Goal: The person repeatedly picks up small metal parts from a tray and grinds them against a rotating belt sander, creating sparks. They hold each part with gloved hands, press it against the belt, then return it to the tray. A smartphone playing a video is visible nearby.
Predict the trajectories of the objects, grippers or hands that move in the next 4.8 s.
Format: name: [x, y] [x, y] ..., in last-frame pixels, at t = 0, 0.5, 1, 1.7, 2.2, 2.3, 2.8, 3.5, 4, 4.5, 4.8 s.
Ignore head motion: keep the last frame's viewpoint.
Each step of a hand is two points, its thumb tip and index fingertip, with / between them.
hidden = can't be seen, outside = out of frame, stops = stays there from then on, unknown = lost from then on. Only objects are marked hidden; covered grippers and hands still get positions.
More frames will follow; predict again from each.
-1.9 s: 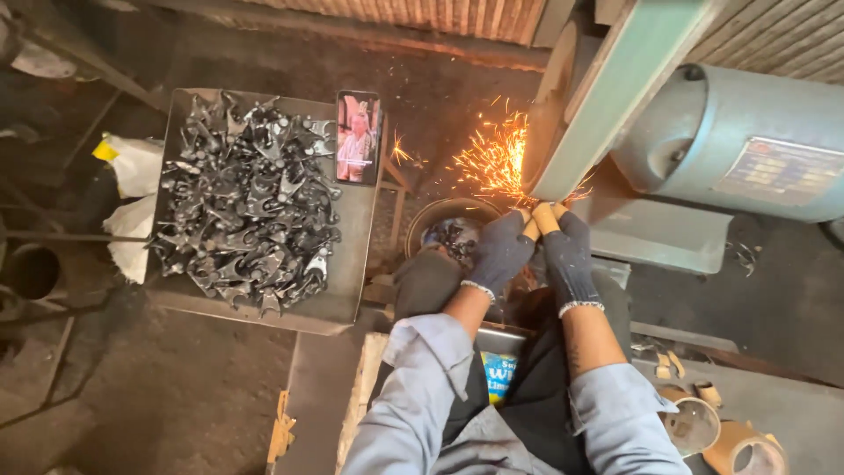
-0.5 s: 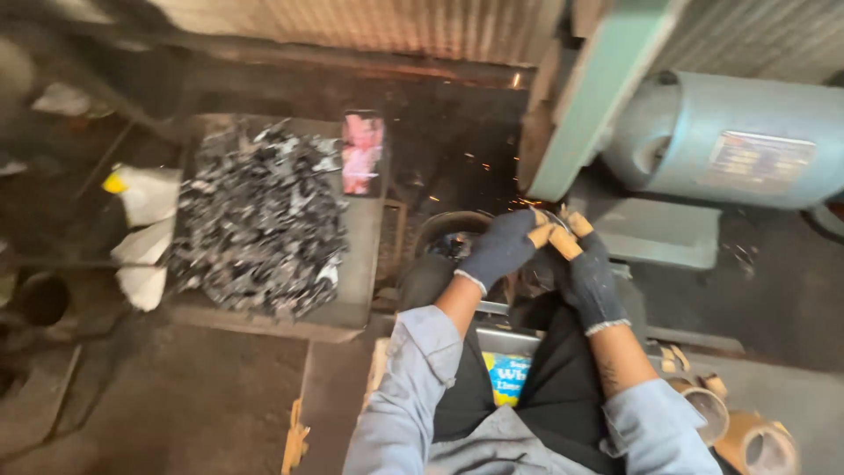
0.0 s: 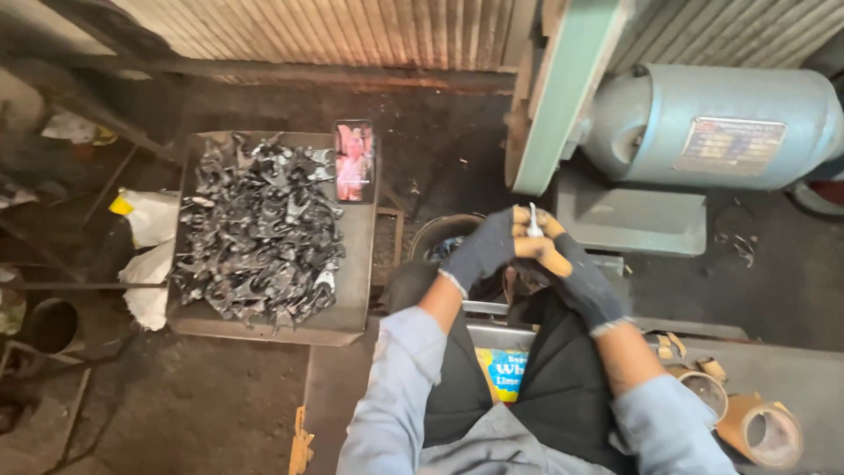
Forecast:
small forked metal part: [533, 220] [532, 234] [536, 251] [529, 233] [519, 213] [521, 211] [542, 202] hidden hidden hidden hidden
small forked metal part: [324, 281] [324, 281] [324, 281] [324, 281] [324, 281] [324, 281] [324, 281] hidden hidden [345, 262] [345, 254]
left hand: [539, 237]/[546, 219] [530, 255]/[539, 224] [542, 280]/[541, 245] [531, 253]/[538, 230] [524, 246]/[522, 236] [516, 238]/[516, 235] [549, 221]/[556, 226] [345, 270]/[343, 252] [346, 256]/[347, 248] [356, 267]/[357, 260] [355, 256]/[356, 248]
right hand: [535, 241]/[524, 220] [521, 246]/[523, 214] [539, 270]/[521, 246] [523, 244]/[513, 229] [519, 221]/[513, 218] [518, 215]/[512, 215] [559, 197]/[547, 204] [475, 285]/[479, 263] [476, 304]/[483, 276] stops

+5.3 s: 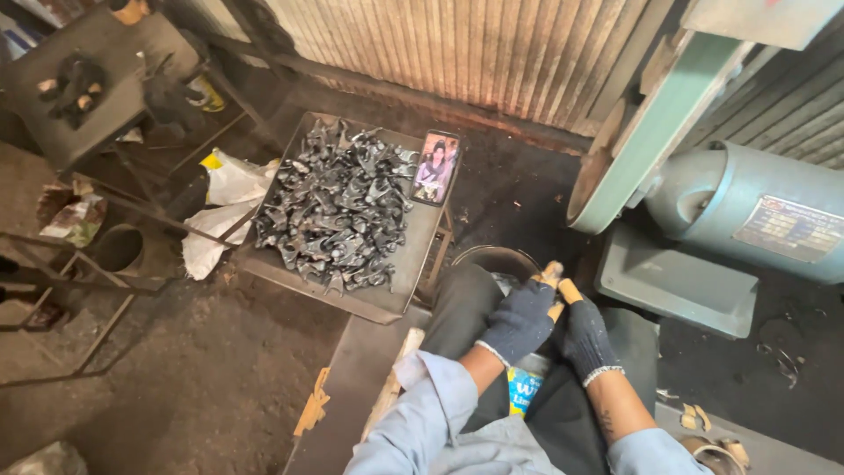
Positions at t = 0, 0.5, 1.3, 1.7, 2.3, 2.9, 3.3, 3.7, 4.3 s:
small forked metal part: [554, 270] [577, 259] [588, 249] [610, 258] [574, 246] [580, 248] [577, 241] [573, 246] [571, 271]
left hand: [561, 299]/[557, 273] [570, 269]/[563, 274] [577, 260]/[579, 262] [597, 273]/[601, 263] [561, 269]/[557, 266] [572, 267]/[572, 259] [567, 252]/[575, 254] [560, 260]/[560, 257] [568, 295]/[572, 281]
right hand: [562, 279]/[544, 281] [579, 265]/[558, 268] [594, 260]/[584, 258] [612, 268]/[618, 254] [571, 248]/[563, 254] [576, 260]/[572, 252] [579, 249]/[566, 253] [579, 257]/[566, 256] [573, 285]/[573, 278]

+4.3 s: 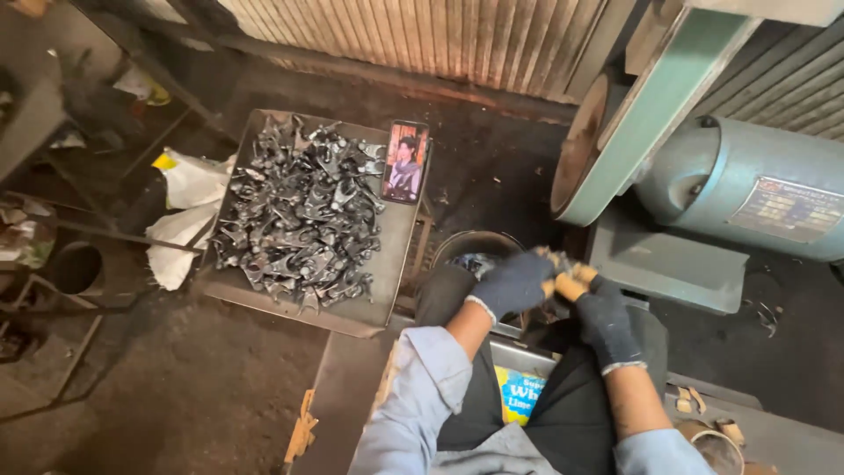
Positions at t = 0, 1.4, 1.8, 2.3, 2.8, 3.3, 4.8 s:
small forked metal part: [559, 263] [563, 293] [561, 247] [568, 261] [559, 236] [581, 236] hidden
small forked metal part: [356, 286] [356, 286] [356, 286] [356, 286] [356, 286] hidden [552, 270]
left hand: [557, 285]/[560, 268] [571, 320]/[574, 276] [567, 255]/[574, 254] [566, 304]/[571, 275] [551, 265]/[553, 264] [595, 247]/[602, 246] [547, 270]/[527, 276]
right hand: [562, 275]/[561, 266] [573, 300]/[552, 288] [555, 270]/[554, 265] [568, 266]/[551, 263] [559, 239]/[548, 246] [599, 226]/[588, 222] [558, 276]/[539, 273]

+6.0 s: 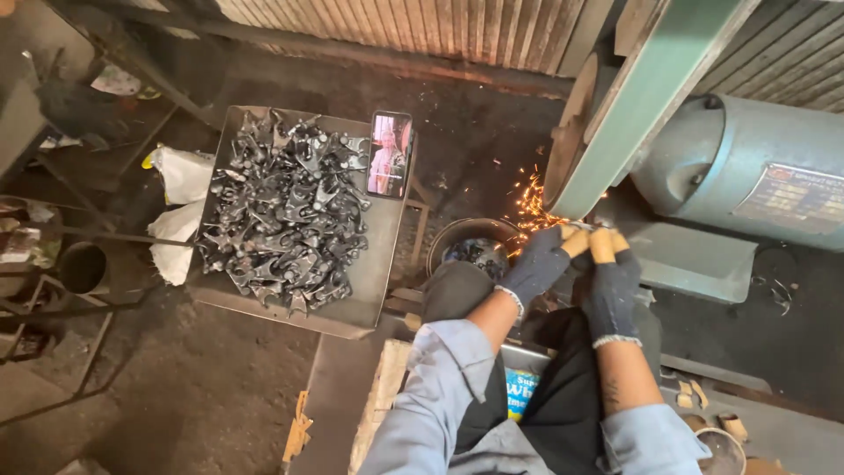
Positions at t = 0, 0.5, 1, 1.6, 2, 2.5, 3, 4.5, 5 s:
small forked metal part: [585, 227] [565, 239] [562, 225] [572, 232] [550, 223] [569, 246] [571, 241] [554, 227] [552, 252]
left hand: [585, 238]/[588, 232] [552, 255]/[552, 244] [554, 249]/[550, 244] [553, 247]/[563, 249] [535, 238]/[538, 223] [563, 260]/[564, 246] [570, 256]/[580, 240] [557, 233]/[569, 232] [561, 285]/[555, 241]
right hand: [602, 235]/[597, 226] [561, 243]/[560, 232] [563, 230]/[555, 236] [563, 235]/[556, 236] [555, 228]/[542, 229] [569, 260]/[566, 246] [562, 264]/[559, 235] [549, 243]/[542, 238] [559, 253]/[545, 243]

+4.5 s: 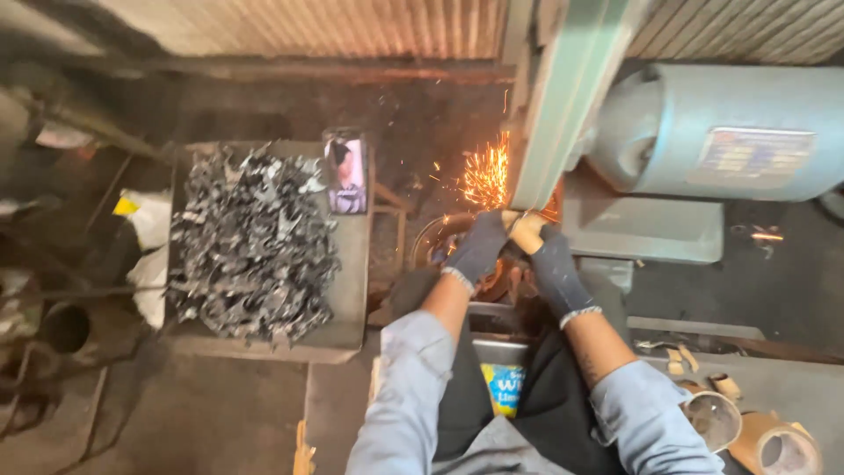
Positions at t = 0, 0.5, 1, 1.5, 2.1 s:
small forked metal part: [520, 218] [523, 238] [523, 214] [549, 204] [500, 301]
left hand: [526, 221]/[537, 218] [538, 272]/[525, 229] [530, 246]/[534, 241] [563, 211]/[565, 218] [485, 335]/[459, 302]
right hand: [519, 233]/[513, 228] [530, 242]/[515, 233] [530, 219]/[520, 224] [567, 191]/[559, 199] [506, 306]/[498, 292]

